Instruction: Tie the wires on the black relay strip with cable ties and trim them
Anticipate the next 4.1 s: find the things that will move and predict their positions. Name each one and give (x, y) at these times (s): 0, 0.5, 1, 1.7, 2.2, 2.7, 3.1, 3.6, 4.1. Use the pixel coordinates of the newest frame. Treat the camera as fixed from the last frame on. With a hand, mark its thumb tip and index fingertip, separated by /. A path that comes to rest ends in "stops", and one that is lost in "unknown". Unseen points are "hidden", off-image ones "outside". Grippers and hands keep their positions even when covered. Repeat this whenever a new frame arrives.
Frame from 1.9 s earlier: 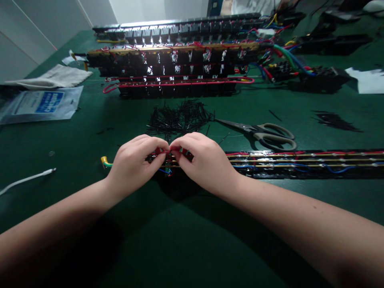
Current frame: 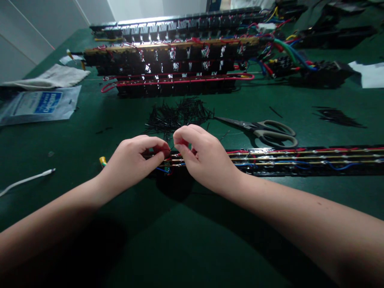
black cable tie: (172, 147) (169, 145) (163, 146) (161, 144) (162, 143) (163, 143) (160, 141) (164, 140) (163, 149)
left hand: (164, 152)/(168, 152) (164, 150)/(166, 150) (162, 146)/(162, 147) (163, 145)/(161, 144) (165, 147)/(162, 149) (164, 148)/(163, 147) (164, 148)/(162, 147) (162, 146)/(159, 127) (179, 193)/(173, 192)
right hand: (183, 142)/(177, 149) (178, 144)/(174, 147) (175, 153)/(171, 155) (175, 152)/(171, 156) (175, 151)/(172, 154) (175, 152)/(171, 155) (175, 153)/(167, 155) (178, 152)/(170, 157) (183, 149)/(170, 158)

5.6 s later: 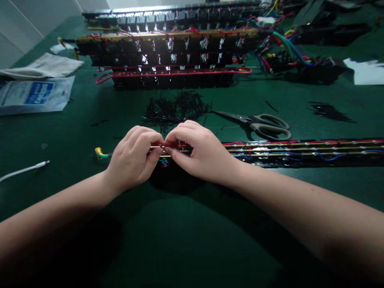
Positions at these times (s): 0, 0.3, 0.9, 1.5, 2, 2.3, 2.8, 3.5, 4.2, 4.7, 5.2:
black cable tie: (163, 142) (161, 143) (179, 131) (177, 131) (173, 134) (171, 137) (168, 139) (162, 139) stops
left hand: (159, 148)/(162, 145) (166, 155)/(162, 135) (161, 167)/(169, 140) (162, 164)/(167, 140) (163, 165)/(166, 138) (163, 166)/(166, 139) (163, 165)/(165, 138) (165, 155)/(156, 153) (166, 154)/(163, 154) stops
right hand: (171, 146)/(169, 151) (173, 133)/(174, 137) (181, 128)/(184, 128) (177, 128)/(180, 127) (174, 133)/(175, 132) (173, 138)/(171, 139) (174, 141)/(169, 143) (171, 146)/(166, 149) (167, 147)/(165, 150) stops

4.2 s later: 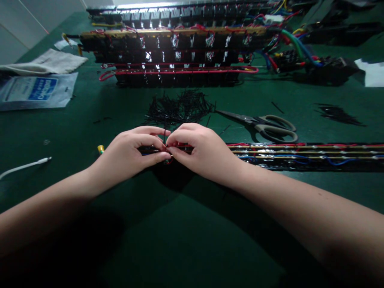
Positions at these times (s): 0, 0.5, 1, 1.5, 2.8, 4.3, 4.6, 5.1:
right hand: (170, 146)/(167, 149) (171, 146)/(166, 148) (170, 146)/(166, 148) (172, 146)/(168, 151) (171, 156)/(167, 153) stops

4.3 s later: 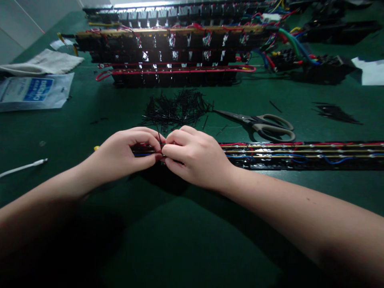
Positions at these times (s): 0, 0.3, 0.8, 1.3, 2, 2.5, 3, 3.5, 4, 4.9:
left hand: (160, 155)/(159, 155) (160, 152)/(161, 147) (159, 153)/(157, 151) (159, 154)/(157, 155) (154, 162)/(155, 165) (154, 170)/(155, 172) (157, 173)/(158, 176) (156, 177)/(157, 184) (150, 176)/(155, 180) (150, 178)/(156, 179)
right hand: (165, 154)/(165, 155) (165, 154)/(165, 155) (165, 154)/(165, 155) (162, 156)/(166, 155) (163, 158)/(164, 154) (163, 159)/(165, 155) (164, 158)/(166, 155) (165, 158)/(165, 154) (164, 157)/(165, 154) (217, 129)/(207, 126)

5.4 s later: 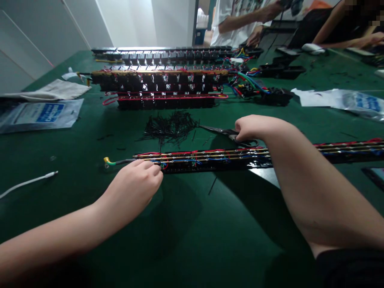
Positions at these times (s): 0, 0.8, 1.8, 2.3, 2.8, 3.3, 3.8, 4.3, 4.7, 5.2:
grey-handled scissors: (231, 133) (213, 134) (185, 157) (182, 158) stops
right hand: (239, 139)/(240, 138) (215, 154)/(219, 137) (183, 169)/(196, 156) (179, 179)/(195, 157) (183, 171)/(194, 155) (185, 167)/(193, 155) (186, 166)/(195, 154) (186, 167)/(196, 154) (190, 165)/(196, 154) (190, 165)/(195, 153)

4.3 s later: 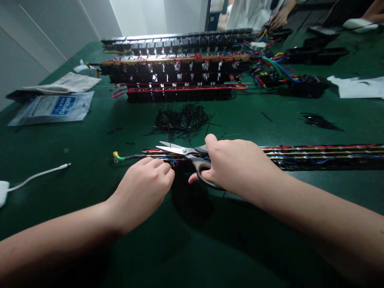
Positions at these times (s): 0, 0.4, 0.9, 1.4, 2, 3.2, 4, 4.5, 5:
grey-handled scissors: (194, 155) (194, 155) (194, 155) (195, 154) (210, 155) (215, 164) (216, 165) (213, 162) (236, 118)
black cable tie: (170, 153) (170, 153) (171, 153) (171, 156) (171, 162) (169, 168) (170, 168) (170, 166) (159, 130)
left hand: (166, 175)/(166, 181) (167, 174)/(166, 181) (166, 174)/(165, 181) (166, 174)/(166, 182) (166, 179)/(168, 182) (165, 182)/(165, 188) (165, 184)/(167, 187) (166, 179)/(166, 183) (153, 135)/(154, 135)
right hand: (199, 166)/(210, 153) (203, 165)/(210, 152) (203, 165)/(209, 151) (203, 164)/(211, 153) (205, 181)/(222, 156) (212, 182)/(229, 179) (211, 180)/(227, 176) (210, 178)/(230, 173) (227, 129)/(250, 131)

